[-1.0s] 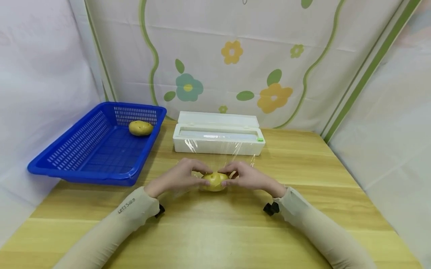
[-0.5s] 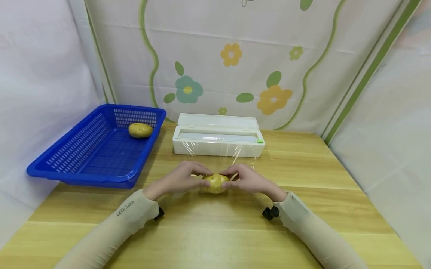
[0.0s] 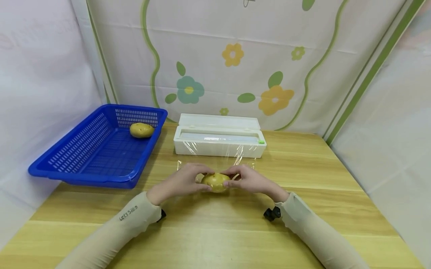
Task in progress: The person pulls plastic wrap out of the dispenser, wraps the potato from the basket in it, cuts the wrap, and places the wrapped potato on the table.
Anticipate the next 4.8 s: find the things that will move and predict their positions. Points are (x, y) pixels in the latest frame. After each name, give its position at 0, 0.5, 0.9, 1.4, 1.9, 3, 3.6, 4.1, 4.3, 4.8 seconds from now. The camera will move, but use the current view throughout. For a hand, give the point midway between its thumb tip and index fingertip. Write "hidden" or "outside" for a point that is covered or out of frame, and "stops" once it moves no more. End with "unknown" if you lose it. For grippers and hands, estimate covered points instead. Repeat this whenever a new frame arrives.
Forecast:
yellow potato: (216, 182) (215, 177) (215, 174) (213, 174) (214, 170) (216, 164) (215, 160) (215, 159) (215, 158) (215, 154)
clear plastic wrap sheet: (217, 164) (216, 165) (216, 164) (216, 164) (216, 162) (217, 159) (216, 157) (216, 156) stops
left hand: (213, 183) (212, 175) (212, 171) (209, 167) (209, 163) (214, 164) (214, 159) (213, 162) (212, 161) (211, 157)
right hand: (220, 182) (225, 172) (223, 178) (219, 175) (219, 171) (221, 167) (221, 162) (219, 160) (220, 158) (221, 154)

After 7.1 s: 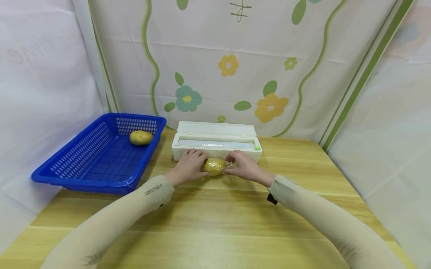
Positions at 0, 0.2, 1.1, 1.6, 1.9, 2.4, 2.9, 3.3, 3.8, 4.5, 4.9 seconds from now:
clear plastic wrap sheet: (215, 163) (216, 161) (211, 155) (211, 156) (209, 156) (210, 156) (215, 160) (218, 163) (222, 163) (234, 160) (234, 160)
left hand: (208, 168) (209, 165) (209, 161) (210, 160) (208, 162) (207, 165) (208, 166) (208, 168) (211, 171) (223, 164) (241, 154)
right hand: (225, 169) (223, 170) (219, 161) (217, 158) (217, 159) (219, 162) (221, 163) (239, 152) (256, 148) (256, 151) (256, 151)

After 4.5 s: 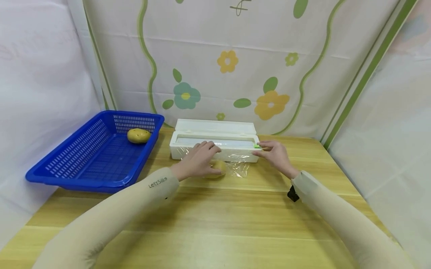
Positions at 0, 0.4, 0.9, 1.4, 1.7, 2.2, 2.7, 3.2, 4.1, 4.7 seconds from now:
left hand: (222, 163) (240, 153) (256, 147) (258, 149) (257, 148) (254, 148) (215, 146) (183, 145) (179, 142) (185, 147)

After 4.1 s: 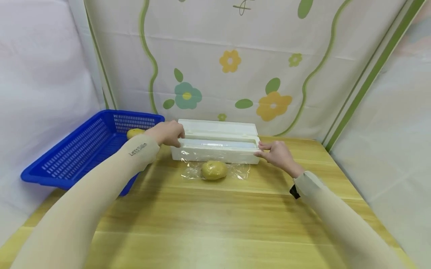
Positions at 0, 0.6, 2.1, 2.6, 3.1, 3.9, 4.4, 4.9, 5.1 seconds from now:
left hand: (179, 143) (185, 148) (184, 163) (181, 168) (182, 170) (178, 175) (178, 179) stops
right hand: (257, 151) (257, 154) (257, 170) (257, 178) (253, 178) (245, 180) (255, 182) stops

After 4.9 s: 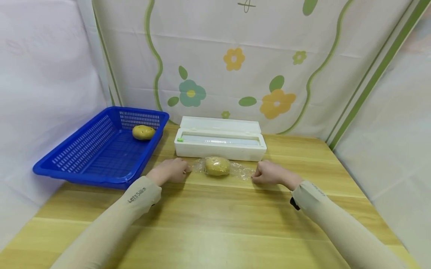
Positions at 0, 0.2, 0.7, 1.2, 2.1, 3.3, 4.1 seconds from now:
yellow potato: (217, 167) (217, 167) (217, 167) (217, 167) (217, 167) (216, 175) (217, 174)
clear plastic wrap sheet: (220, 168) (220, 168) (220, 167) (220, 167) (222, 172) (216, 187) (216, 186)
left hand: (181, 174) (183, 176) (189, 161) (204, 162) (211, 166) (207, 172) (209, 196)
right hand: (260, 182) (259, 182) (253, 167) (232, 162) (224, 168) (234, 184) (222, 197)

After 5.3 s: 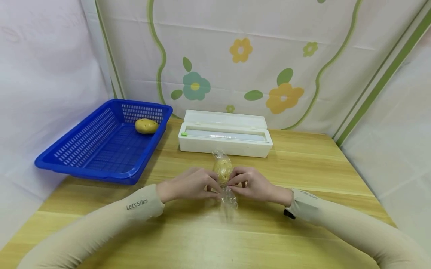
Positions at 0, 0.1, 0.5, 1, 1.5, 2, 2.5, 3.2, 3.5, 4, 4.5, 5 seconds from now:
yellow potato: (222, 170) (222, 170) (222, 170) (223, 170) (223, 171) (223, 170) (222, 178) stops
clear plastic wrap sheet: (224, 179) (224, 179) (224, 178) (223, 172) (223, 169) (223, 170) (222, 175) stops
left hand: (221, 200) (222, 199) (221, 202) (222, 187) (221, 171) (220, 169) (220, 174) stops
right hand: (228, 190) (229, 190) (230, 190) (230, 190) (227, 171) (227, 168) (228, 173) (229, 173) (229, 171) (228, 172) stops

